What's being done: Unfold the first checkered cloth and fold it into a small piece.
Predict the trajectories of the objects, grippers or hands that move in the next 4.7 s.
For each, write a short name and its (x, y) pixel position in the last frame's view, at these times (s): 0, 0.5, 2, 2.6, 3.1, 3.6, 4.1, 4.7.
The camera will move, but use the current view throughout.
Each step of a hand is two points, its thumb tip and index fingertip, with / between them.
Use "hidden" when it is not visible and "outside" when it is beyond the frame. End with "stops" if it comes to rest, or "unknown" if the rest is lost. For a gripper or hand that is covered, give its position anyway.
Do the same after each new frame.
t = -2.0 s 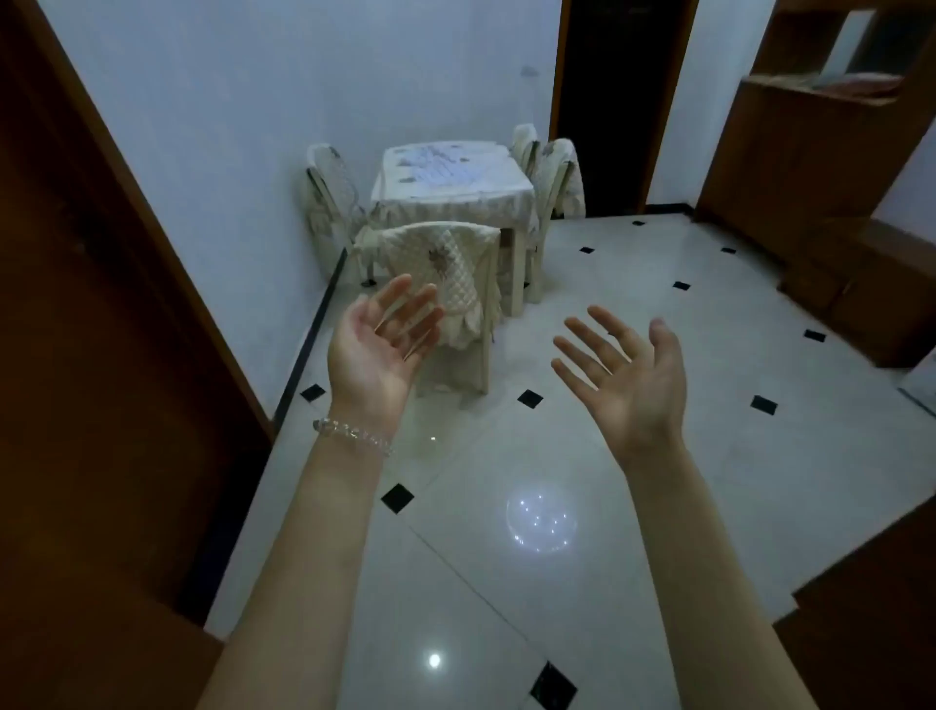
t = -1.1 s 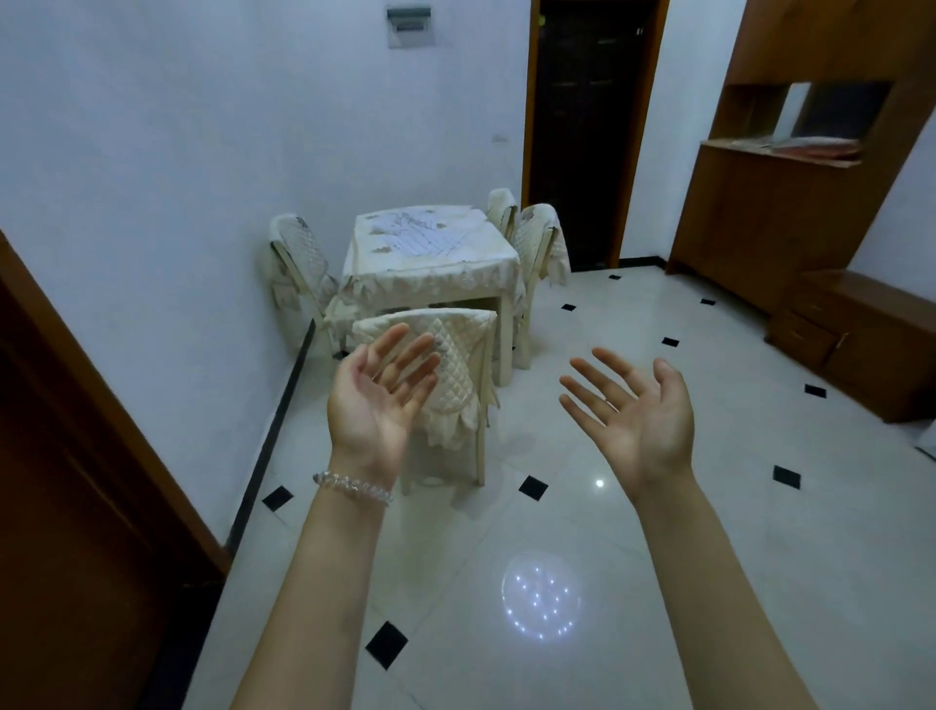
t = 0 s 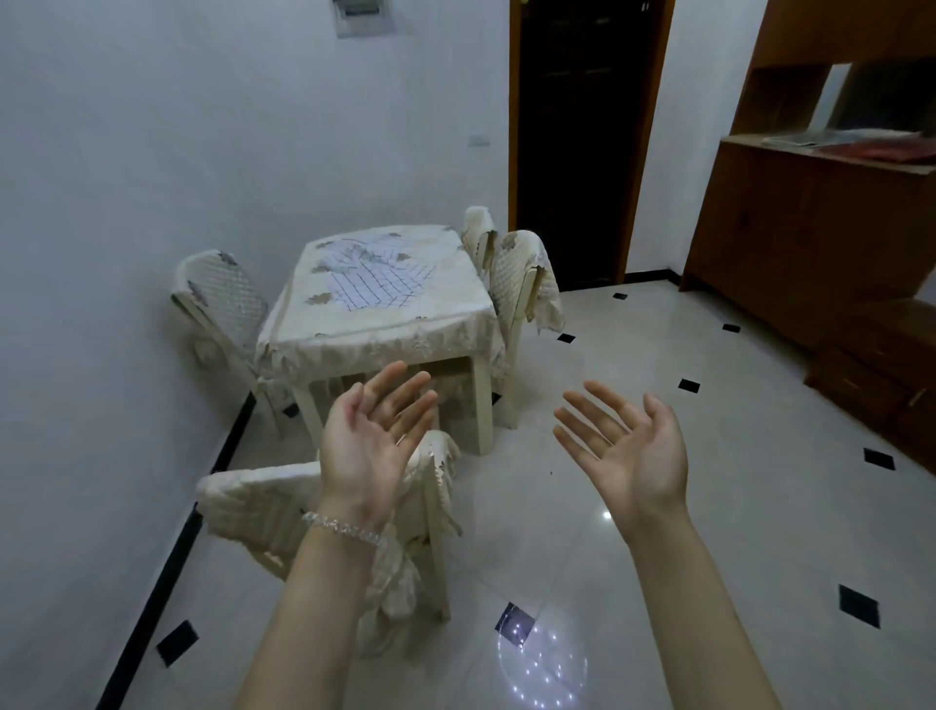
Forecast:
white checkered cloth: (373, 284) (373, 284) (373, 284) (373, 284) (373, 284) (373, 284) (384, 252) (404, 258)
left hand: (367, 385)/(409, 368) (414, 282)/(438, 272) (422, 221)/(429, 216) (387, 225)/(394, 221) (412, 253)/(413, 251) (418, 279)/(414, 277) (401, 221)/(409, 215) (355, 228)/(359, 221)
right hand: (646, 398)/(589, 391) (583, 287)/(549, 291) (494, 209)/(480, 214) (445, 206)/(435, 212) (424, 239)/(419, 232) (428, 268)/(419, 263) (422, 238)/(416, 233) (428, 221)/(436, 221)

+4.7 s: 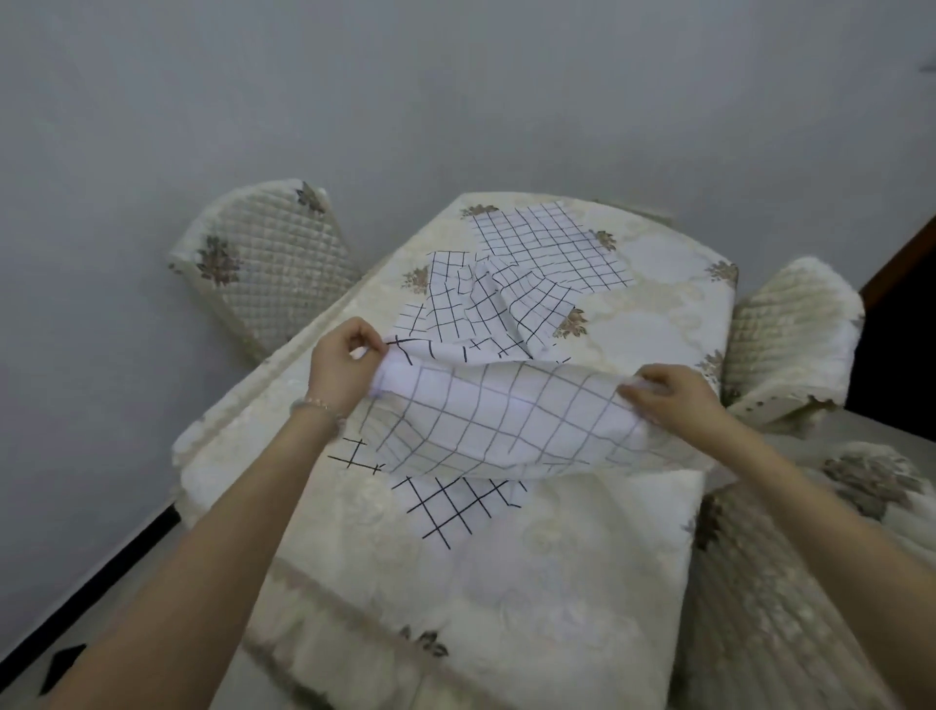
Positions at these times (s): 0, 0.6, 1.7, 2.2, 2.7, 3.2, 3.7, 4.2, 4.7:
white checkered cloth: (515, 417) (518, 514) (526, 507) (529, 550) (536, 526) (530, 519) (536, 518) (536, 519) (529, 527)
left hand: (378, 351)/(378, 351) (416, 437)/(400, 410) (443, 346)/(431, 356) (453, 431)/(423, 423) (507, 416)/(498, 390) (490, 420)/(477, 393) (547, 423)/(539, 400) (532, 423)/(521, 401) (529, 471)/(523, 445)
right hand: (621, 389)/(642, 405) (613, 448)/(619, 452) (590, 386)/(604, 395) (598, 411)/(601, 400) (550, 401)/(553, 379) (575, 413)/(584, 391) (577, 415)/(587, 390) (576, 415)/(585, 390) (546, 463)/(548, 436)

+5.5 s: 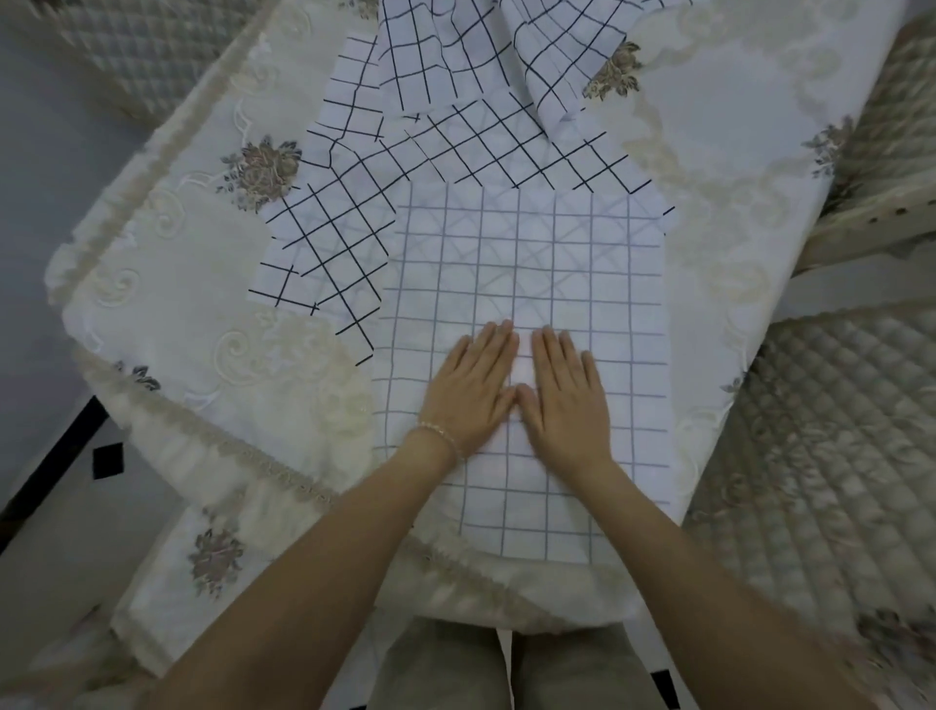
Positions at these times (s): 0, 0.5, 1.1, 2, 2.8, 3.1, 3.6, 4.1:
white checkered cloth: (521, 363) (520, 366) (519, 374) (512, 363) (511, 375) (512, 382) (506, 357) (523, 361)
left hand: (510, 382)/(504, 338) (398, 393)/(358, 370) (372, 452)/(344, 471) (440, 430)/(428, 378) (476, 530)/(480, 522) (479, 549)/(469, 550) (467, 497)/(458, 495) (380, 400)/(365, 355)
right hand: (530, 379)/(546, 336) (557, 383)/(575, 339) (556, 383)/(575, 338) (570, 419)/(593, 373) (589, 475)/(610, 423) (538, 510)/(538, 452) (573, 519)/(560, 487) (692, 428)/(685, 430)

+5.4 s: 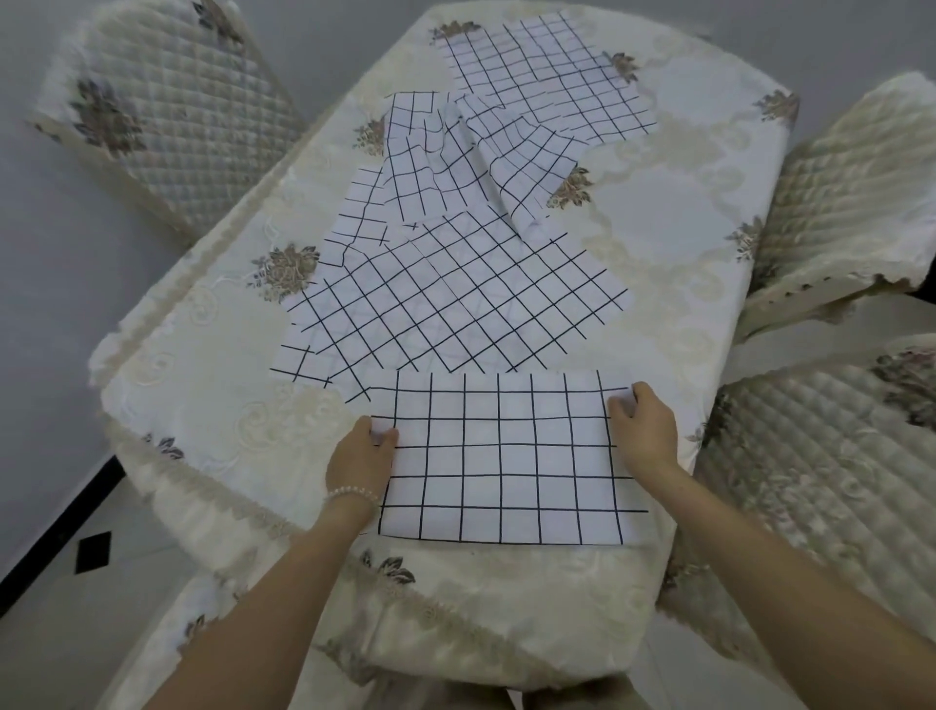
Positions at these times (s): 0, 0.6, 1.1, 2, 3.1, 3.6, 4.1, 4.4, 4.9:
white checkered cloth: (505, 457) (501, 457) (498, 457) (501, 460) (551, 461) (573, 450) (583, 460) (584, 459) (569, 458)
left hand: (392, 428)/(378, 440) (487, 434)/(480, 401) (445, 442)/(434, 399) (396, 493)/(372, 463) (532, 502)/(537, 501) (626, 532)/(629, 511) (535, 472)/(536, 446) (539, 467)/(527, 436) (522, 428)/(503, 390)
right hand: (621, 402)/(633, 414) (509, 421)/(514, 382) (544, 426)/(559, 385) (587, 472)/(603, 432) (587, 473)/(602, 432) (622, 448)/(623, 453) (639, 465)/(648, 452) (623, 447)/(622, 424) (598, 416)/(604, 377)

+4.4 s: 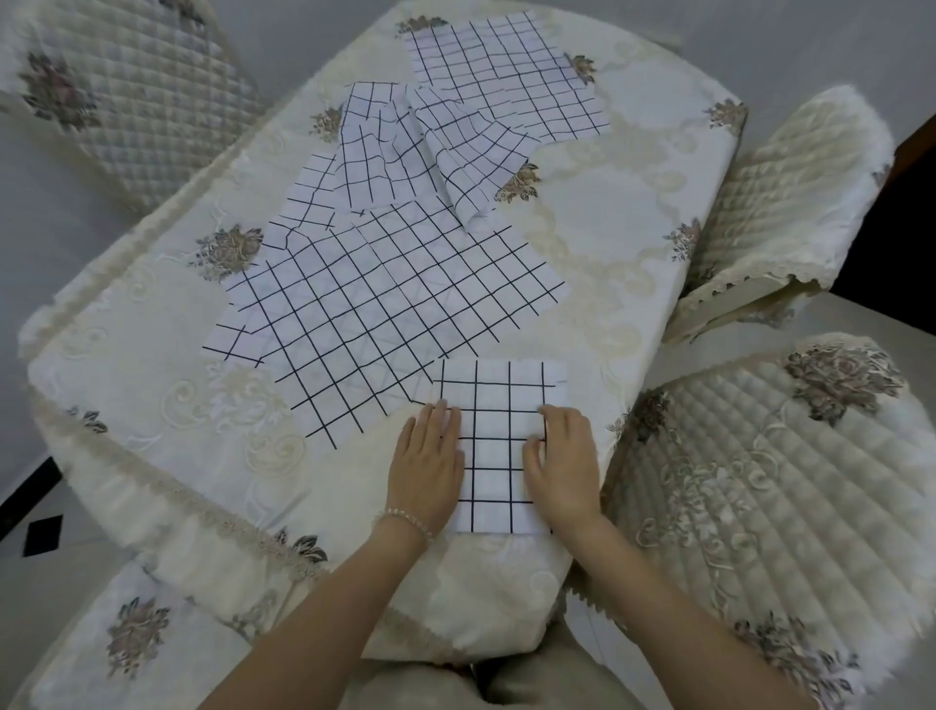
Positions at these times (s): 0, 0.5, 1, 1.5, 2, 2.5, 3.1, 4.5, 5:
white checkered cloth: (500, 444) (490, 443) (497, 438) (496, 446) (495, 445) (495, 444) (431, 475) (473, 454) (464, 447)
left hand: (456, 450)/(451, 421) (445, 412)/(432, 375) (477, 460)/(467, 426) (438, 475)/(422, 449) (442, 495)/(435, 489) (433, 488)/(426, 495) (382, 473)/(383, 460) (450, 439)/(447, 409) (456, 437)/(442, 397)
right hand: (536, 433)/(539, 411) (521, 404)/(532, 366) (486, 447)/(497, 411) (519, 452)/(533, 410) (519, 454)/(532, 408) (517, 453)/(529, 411) (481, 467)/(472, 435) (490, 429)/(493, 387) (460, 425)/(466, 390)

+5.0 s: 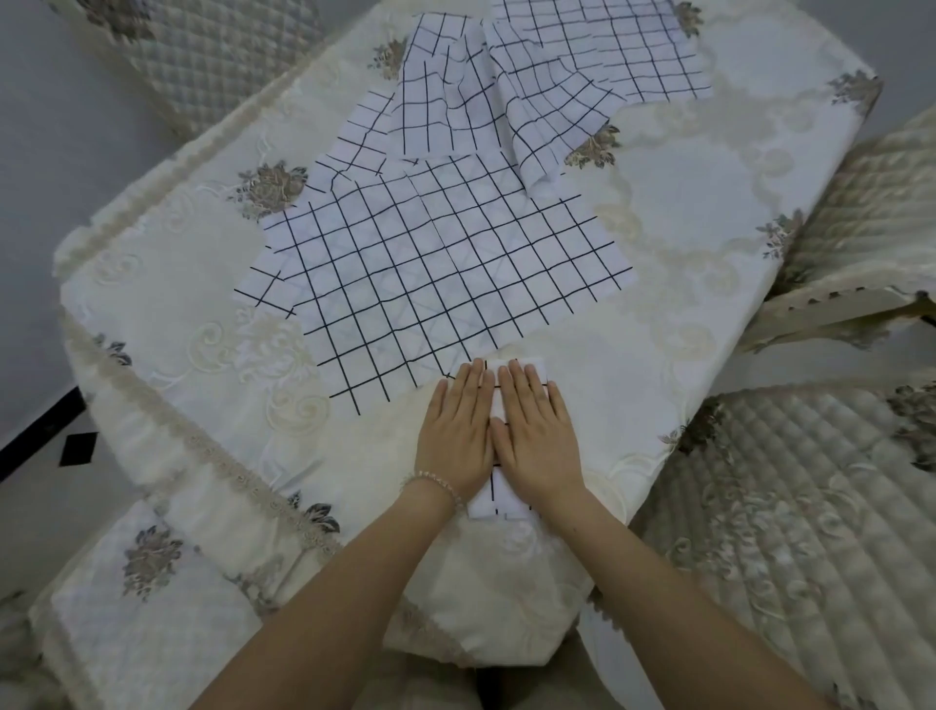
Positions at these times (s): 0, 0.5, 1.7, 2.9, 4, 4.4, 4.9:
white checkered cloth: (497, 436) (503, 438) (492, 458) (464, 469) (473, 466) (589, 387) (630, 401)
left hand: (490, 423)/(480, 378) (489, 431)/(466, 388) (455, 459)/(474, 440) (454, 463)/(451, 420) (455, 468)/(447, 421) (544, 401)/(532, 394) (584, 403)/(578, 378)
right hand: (496, 412)/(507, 374) (527, 421)/(539, 377) (512, 444)/(515, 437) (458, 456)/(465, 407) (497, 446)/(500, 455) (615, 408)/(610, 426) (668, 420)/(668, 421)

